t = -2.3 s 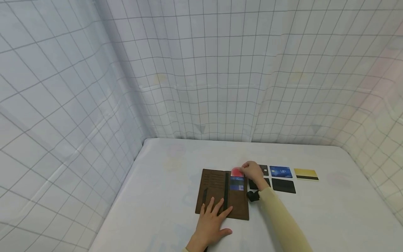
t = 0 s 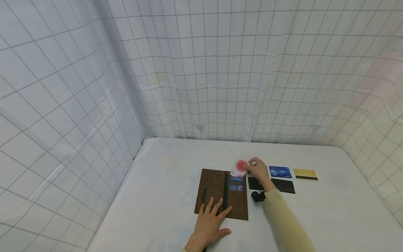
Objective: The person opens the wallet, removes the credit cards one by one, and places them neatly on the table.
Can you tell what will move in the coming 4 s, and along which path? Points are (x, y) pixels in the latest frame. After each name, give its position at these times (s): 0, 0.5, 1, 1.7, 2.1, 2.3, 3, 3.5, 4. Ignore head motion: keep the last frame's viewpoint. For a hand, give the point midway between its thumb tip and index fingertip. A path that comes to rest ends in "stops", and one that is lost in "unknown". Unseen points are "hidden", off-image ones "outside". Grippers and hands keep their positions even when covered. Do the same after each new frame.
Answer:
white card with red circle: (240, 169) (243, 169) (245, 169) (246, 170) (247, 170) (248, 170) (259, 169) (272, 168) (292, 170)
right hand: (240, 165) (244, 166) (247, 169) (249, 171) (249, 171) (249, 172) (261, 168) (275, 169) (295, 172)

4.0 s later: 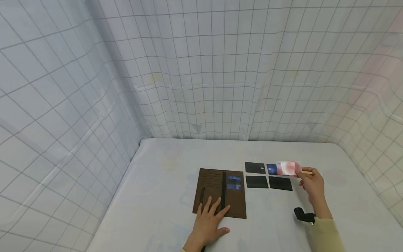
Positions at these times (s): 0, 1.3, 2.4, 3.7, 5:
white card with red circle: (289, 168) (305, 187) stops
right hand: (293, 170) (310, 191) stops

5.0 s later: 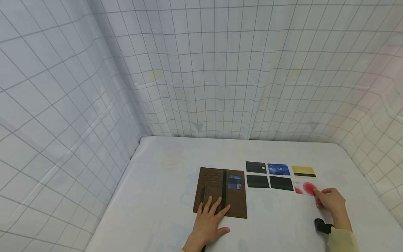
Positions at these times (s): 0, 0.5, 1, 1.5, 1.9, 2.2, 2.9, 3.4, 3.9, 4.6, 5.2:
right hand: (312, 192) (309, 191) (267, 179) (235, 176) (233, 176) (232, 176) (232, 177) (231, 178) (231, 175) (229, 177) (230, 173)

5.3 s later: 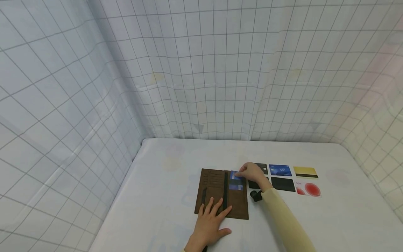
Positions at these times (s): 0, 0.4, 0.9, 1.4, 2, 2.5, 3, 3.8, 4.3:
right hand: (232, 175) (233, 175) (234, 173) (235, 172) (236, 171) (236, 171) (236, 170) (243, 170) (245, 171)

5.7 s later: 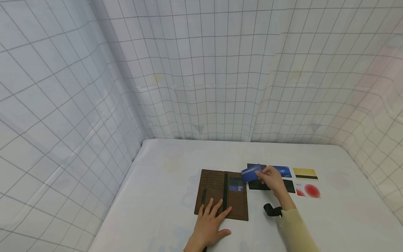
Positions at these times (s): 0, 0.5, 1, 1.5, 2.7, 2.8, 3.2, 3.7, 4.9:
blue card with pale stripe: (252, 174) (257, 180) (262, 190) (263, 196) (263, 200) (263, 200) (263, 200) (263, 200) (260, 202)
right hand: (253, 173) (259, 179) (263, 190) (265, 196) (266, 203) (266, 203) (267, 204) (265, 203) (234, 179)

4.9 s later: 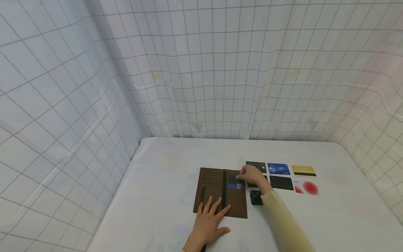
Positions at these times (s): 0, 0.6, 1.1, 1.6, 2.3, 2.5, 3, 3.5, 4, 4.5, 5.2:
dark gray-green card: (235, 181) (235, 180) (235, 179) (234, 179) (235, 178) (235, 177) (235, 176) (235, 174) stops
right hand: (233, 177) (233, 177) (233, 175) (232, 176) (232, 172) (230, 172) (231, 174) (232, 171) (232, 171) stops

